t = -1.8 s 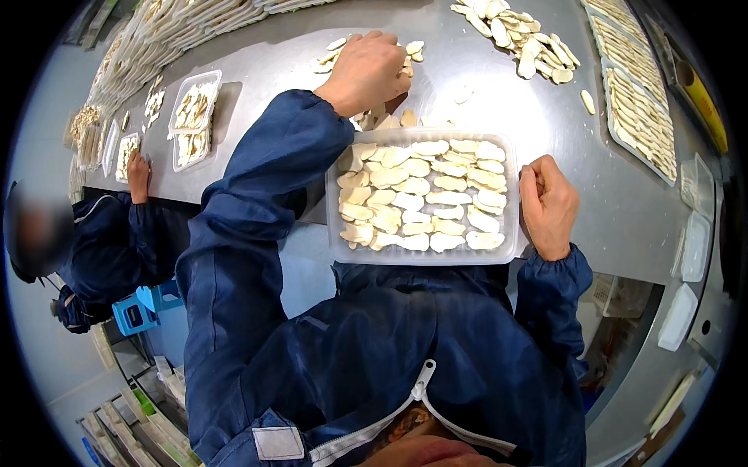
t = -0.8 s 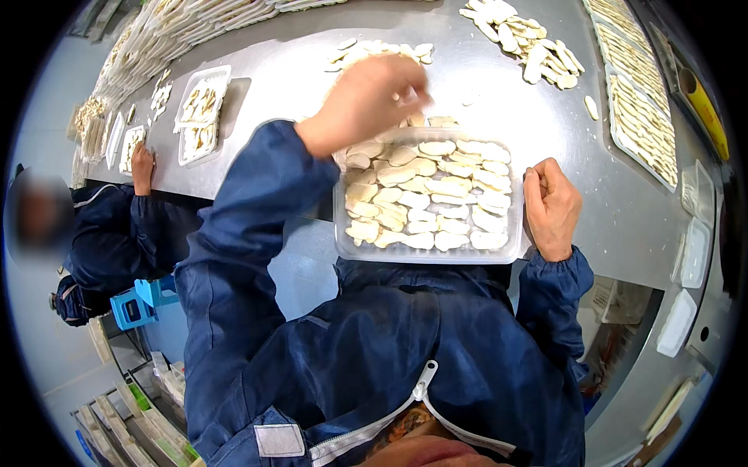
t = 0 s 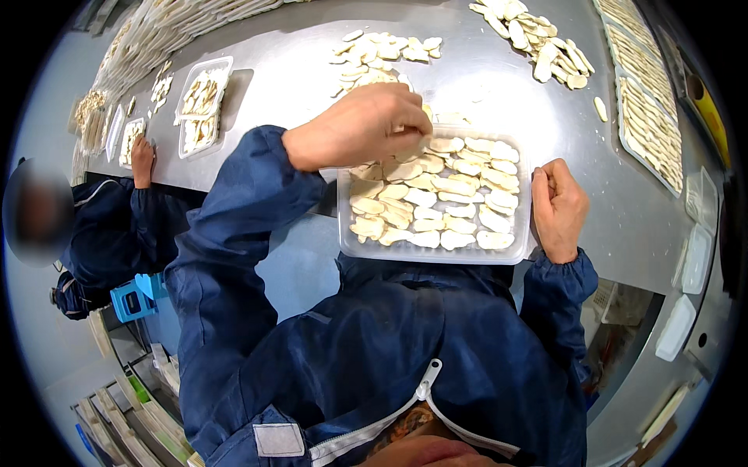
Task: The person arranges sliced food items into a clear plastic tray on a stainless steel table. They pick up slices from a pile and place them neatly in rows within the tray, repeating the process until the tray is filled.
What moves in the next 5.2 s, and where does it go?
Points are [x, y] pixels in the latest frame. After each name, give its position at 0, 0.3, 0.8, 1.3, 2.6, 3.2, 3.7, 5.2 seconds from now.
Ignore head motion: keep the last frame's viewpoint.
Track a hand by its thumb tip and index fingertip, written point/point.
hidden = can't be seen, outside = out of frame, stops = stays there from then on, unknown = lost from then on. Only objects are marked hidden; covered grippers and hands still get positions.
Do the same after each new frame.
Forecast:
left hand: [417, 135]/[425, 128] [437, 168]/[440, 159] [383, 97]/[378, 88] [406, 104]/[380, 104] [392, 80]/[396, 74] [390, 160]/[393, 152] [390, 114]/[385, 104] [364, 85]/[355, 77]

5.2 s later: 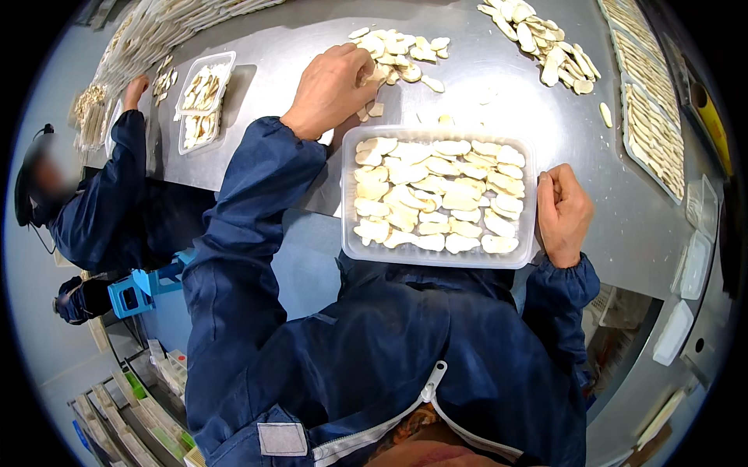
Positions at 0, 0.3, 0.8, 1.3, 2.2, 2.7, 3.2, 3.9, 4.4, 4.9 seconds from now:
pale oval food slice: hidden hidden hidden hidden [358, 88] [394, 148] [433, 220] hidden hidden hidden
left hand: [371, 83]/[362, 75] [369, 78]/[361, 69] [362, 73]/[356, 67] [359, 69]/[357, 64] [360, 91]/[353, 82] [423, 215]/[424, 207] [324, 103]/[326, 95] [315, 121]/[310, 118] [449, 215]/[453, 207] [319, 138]/[321, 126]

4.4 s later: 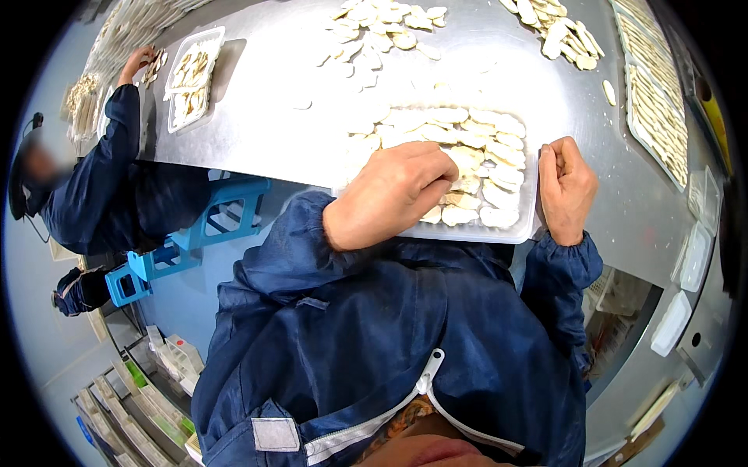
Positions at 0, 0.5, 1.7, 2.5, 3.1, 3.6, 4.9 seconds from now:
clear plastic tray of slices: [441, 169] [441, 169] [441, 169] [441, 169] [429, 171] [385, 98] [372, 121]
left hand: [446, 185]/[450, 177] [309, 107]/[311, 95] [400, 165]/[408, 140] [338, 80]/[334, 56] [339, 162]/[333, 137] [306, 92]/[298, 74] [288, 129]/[284, 109]
right hand: [547, 148]/[549, 159] [548, 149]/[551, 162] [547, 147]/[550, 159] [537, 152]/[556, 113] [535, 167]/[538, 126] [491, 75]/[488, 38] [460, 42]/[457, 39]

